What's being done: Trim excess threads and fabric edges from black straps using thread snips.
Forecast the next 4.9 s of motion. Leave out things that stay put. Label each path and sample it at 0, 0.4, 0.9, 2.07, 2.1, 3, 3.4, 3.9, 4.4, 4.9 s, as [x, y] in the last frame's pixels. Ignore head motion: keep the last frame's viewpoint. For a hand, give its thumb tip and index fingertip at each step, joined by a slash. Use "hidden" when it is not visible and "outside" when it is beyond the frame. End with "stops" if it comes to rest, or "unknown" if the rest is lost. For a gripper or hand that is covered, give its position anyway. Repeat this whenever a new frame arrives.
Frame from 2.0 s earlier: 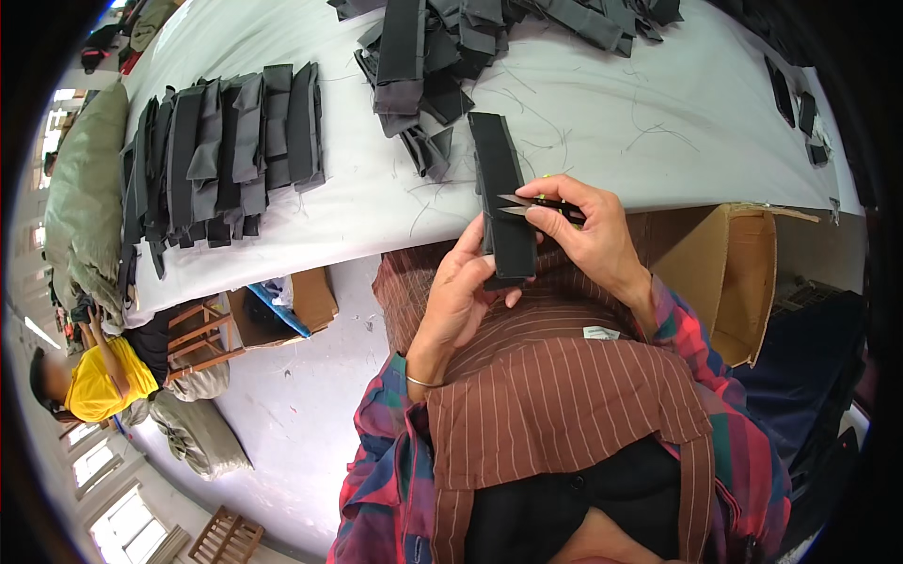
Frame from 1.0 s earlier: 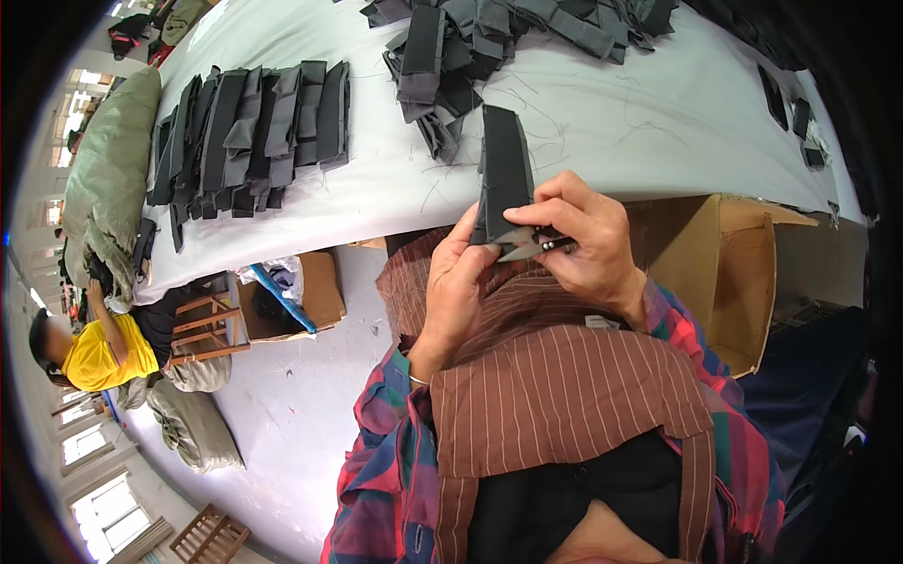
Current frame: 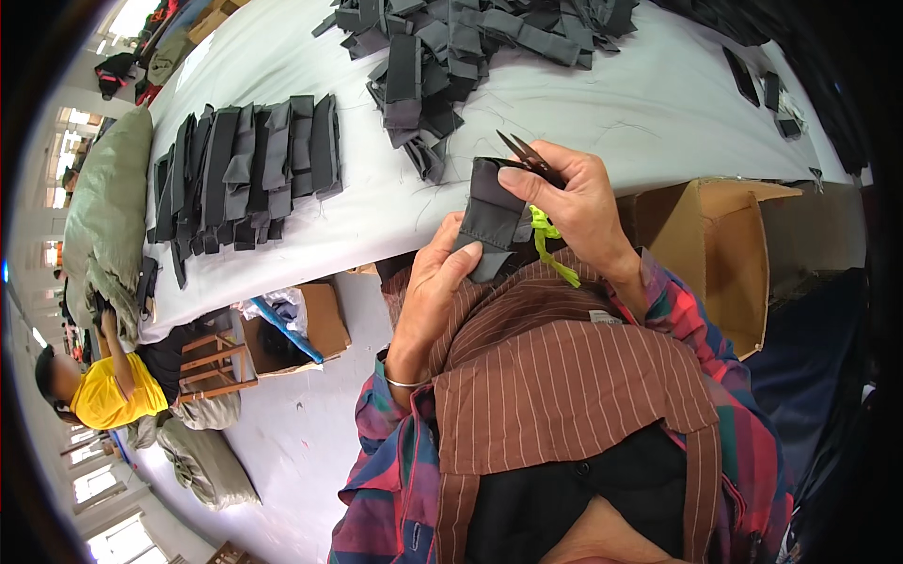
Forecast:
black and grey fabric strap: [492, 217] [479, 216] [459, 214] [475, 202] [475, 202] [471, 185] [478, 194] [459, 190] stops
thread snips with neon yellow cord: [533, 161] [514, 138] [508, 202] [487, 206] [487, 207] [510, 241] [514, 273] [506, 218] [513, 219] [505, 254]
left hand: [476, 244]/[493, 223] [474, 258]/[478, 231] [456, 227]/[457, 203] [475, 233]/[474, 220] [475, 234]/[474, 220] [463, 226]/[462, 192] [484, 223]/[477, 193] [475, 225]/[474, 204] [462, 221]/[455, 195] [467, 217]/[459, 191]
right hand: [502, 175]/[510, 187] [484, 158]/[494, 173] [504, 208]/[500, 193] [491, 213]/[488, 198] [492, 214]/[488, 198] [512, 241]/[494, 228] [522, 260]/[495, 261] [482, 221]/[490, 217] [510, 233]/[504, 211] [503, 265]/[499, 246]

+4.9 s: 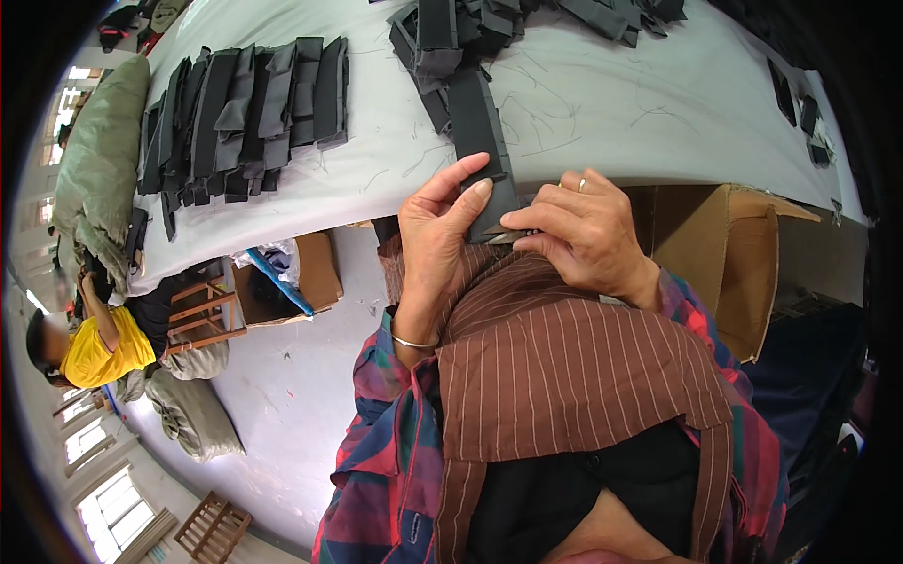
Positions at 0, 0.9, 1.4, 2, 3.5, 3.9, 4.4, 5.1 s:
black and grey fabric strap: [480, 152] [483, 153] [476, 164] [455, 156] [475, 229] [482, 231] [479, 218] [476, 221]
thread snips with neon yellow cord: [525, 234] [523, 238] [556, 213] [543, 219] [531, 169] [525, 142] [484, 133] [506, 184]
left hand: [487, 187]/[481, 156] [490, 188]/[481, 156] [480, 194]/[472, 162] [437, 190]/[436, 159] [402, 208]/[436, 180] [463, 156]/[481, 136] [451, 150]/[477, 138] [453, 163]/[451, 132]
right hand: [521, 244]/[520, 224] [524, 250]/[523, 228] [536, 235]/[542, 208] [536, 229]/[525, 213] [474, 176]/[474, 172] [497, 147]/[486, 152] [490, 143]/[484, 123] [491, 193]/[496, 174]

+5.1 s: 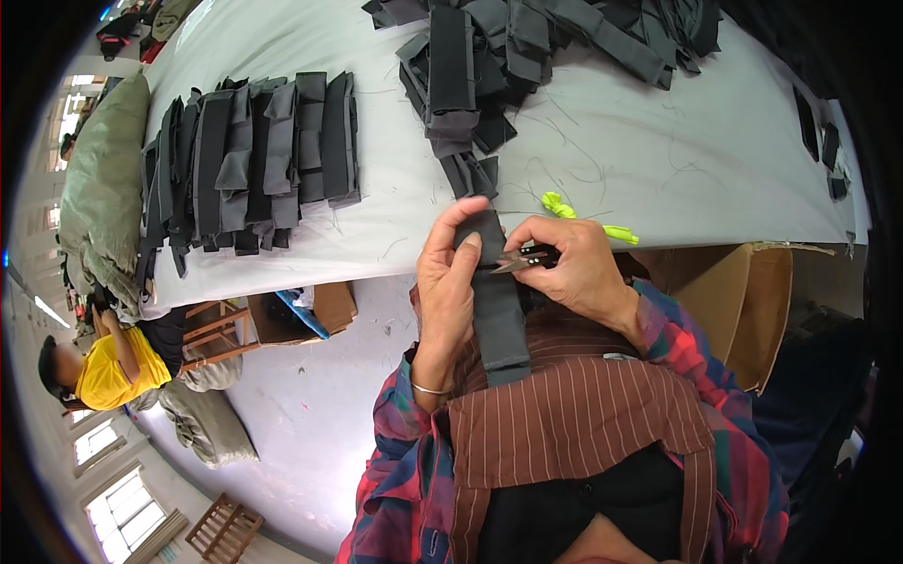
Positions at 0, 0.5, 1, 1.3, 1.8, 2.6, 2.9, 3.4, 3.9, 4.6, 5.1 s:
black and grey fabric strap: [497, 299] [494, 303] [496, 304] [496, 301] [494, 300] [483, 298] [481, 304] [481, 309] [485, 303] [487, 318] [487, 314]
thread snips with neon yellow cord: [528, 258] [534, 221] [520, 217] [520, 216] [514, 255] [502, 258] [500, 267] [477, 291] [479, 265] [530, 339] [531, 382]
left hand: [474, 236]/[473, 200] [503, 248]/[485, 209] [508, 246]/[488, 206] [506, 241]/[486, 203] [437, 212]/[483, 201] [445, 221]/[467, 213] [437, 224]/[455, 243] [446, 223]/[455, 251] [450, 228]/[462, 244] [469, 306]/[447, 299] [451, 308]/[491, 294]
right hand: [512, 268]/[518, 246] [530, 232]/[531, 209] [526, 226]/[523, 209] [526, 224]/[527, 211] [515, 248]/[508, 234] [504, 266]/[499, 244] [502, 278]/[502, 256] [484, 297]/[478, 278] [482, 277]/[486, 262] [536, 332]/[523, 329] [513, 384]/[514, 377]

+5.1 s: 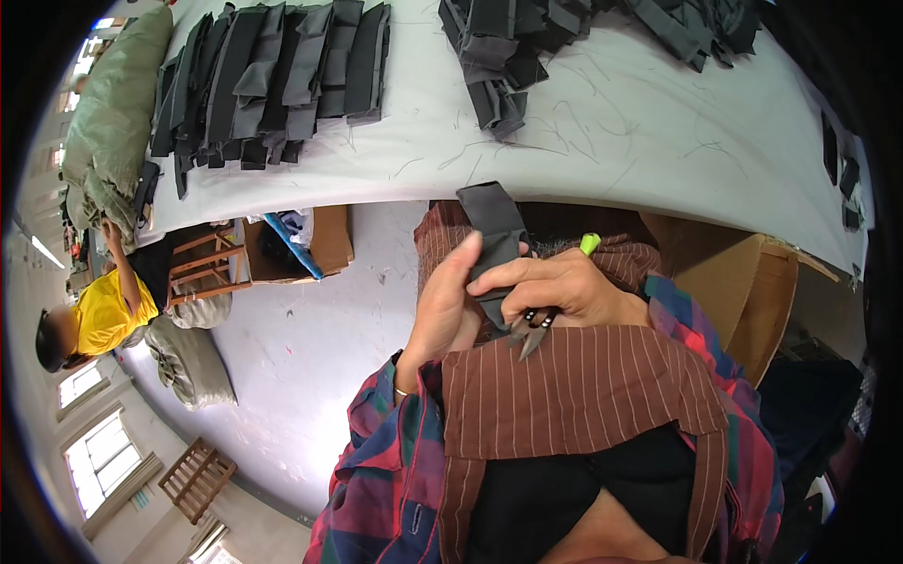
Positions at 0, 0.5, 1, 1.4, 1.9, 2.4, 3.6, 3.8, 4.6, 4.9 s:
black and grey fabric strap: [497, 247] [500, 220] [469, 169] [460, 150] [480, 153] [490, 144] [466, 146] [460, 149] [465, 161] [472, 164]
thread snips with neon yellow cord: [535, 326] [590, 191] [551, 266] [525, 234] [499, 193] [566, 205] [578, 179] [569, 181] [528, 175] [529, 180]
left hand: [459, 235]/[503, 230] [498, 265]/[508, 232] [467, 198]/[426, 175] [466, 192]/[464, 174] [471, 213]/[477, 191] [511, 197]/[507, 175] [438, 165]/[416, 128] [460, 177]/[403, 129] [502, 197]/[420, 145] [509, 204]/[430, 150]
right hand: [516, 326]/[518, 318] [533, 199]/[536, 158] [550, 238]/[525, 224] [519, 241]/[509, 217] [513, 202]/[514, 180] [538, 212]/[537, 224] [567, 193]/[569, 164] [561, 193]/[567, 169] [538, 187]/[534, 166] [538, 181]/[543, 176]

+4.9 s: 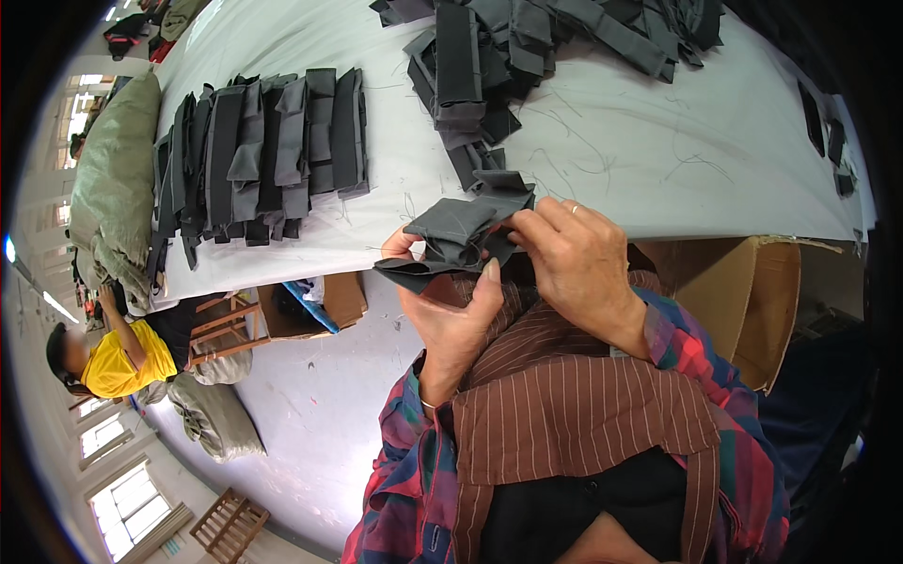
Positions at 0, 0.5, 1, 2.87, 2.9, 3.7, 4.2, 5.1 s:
black and grey fabric strap: [457, 233] [449, 225] [500, 263] [491, 308] [491, 312] [485, 324] [480, 320] [503, 303]
thread snips with neon yellow cord: [514, 237] [547, 225] [511, 207] [540, 236] [543, 237] [539, 246] [550, 253] [542, 241]
left hand: [496, 265]/[416, 223] [462, 222]/[408, 193] [496, 245]/[465, 195] [495, 298]/[500, 253] [495, 301]/[501, 256] [494, 321]/[503, 268] [489, 307]/[499, 260] [506, 290]/[506, 247]
right hand: [523, 236]/[527, 231] [549, 235]/[540, 219] [520, 217]/[509, 195] [554, 239]/[532, 224] [553, 244]/[531, 229] [551, 250]/[541, 240] [550, 249]/[518, 245] [572, 189]/[538, 170]

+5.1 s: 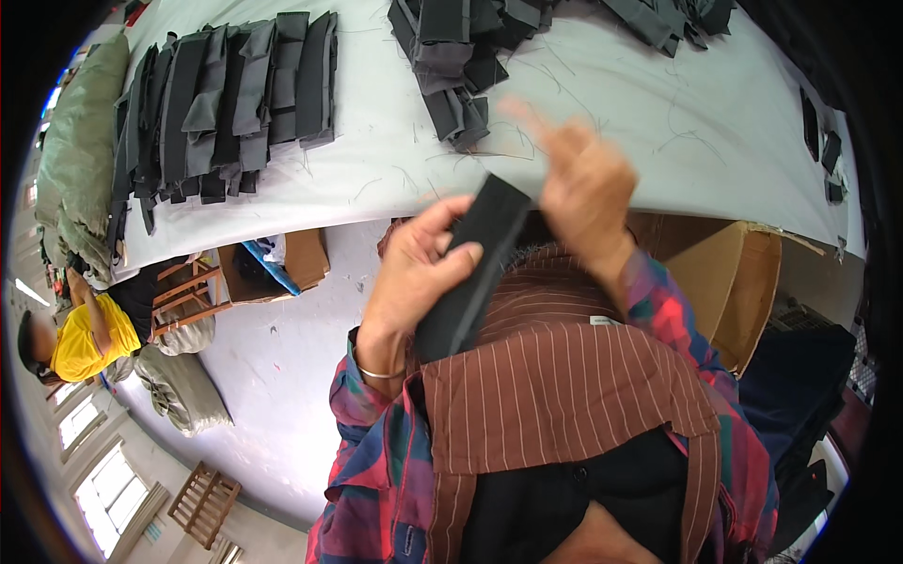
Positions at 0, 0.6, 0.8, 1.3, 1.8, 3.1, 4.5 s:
thread snips with neon yellow cord: [521, 199] [516, 189] [506, 191] [516, 193] [529, 192] [531, 177] [514, 232]
left hand: [479, 251]/[480, 204] [481, 245]/[475, 202] [488, 246]/[479, 208] [488, 251]/[483, 217] [492, 257]/[488, 221] [489, 263]/[487, 218] [486, 253]/[453, 217]
right hand: [557, 147]/[521, 124] [529, 199]/[521, 178] [519, 201]/[513, 186] [526, 198]/[522, 185] [540, 195]/[534, 182] [537, 186]/[531, 174] [517, 244]/[509, 220]

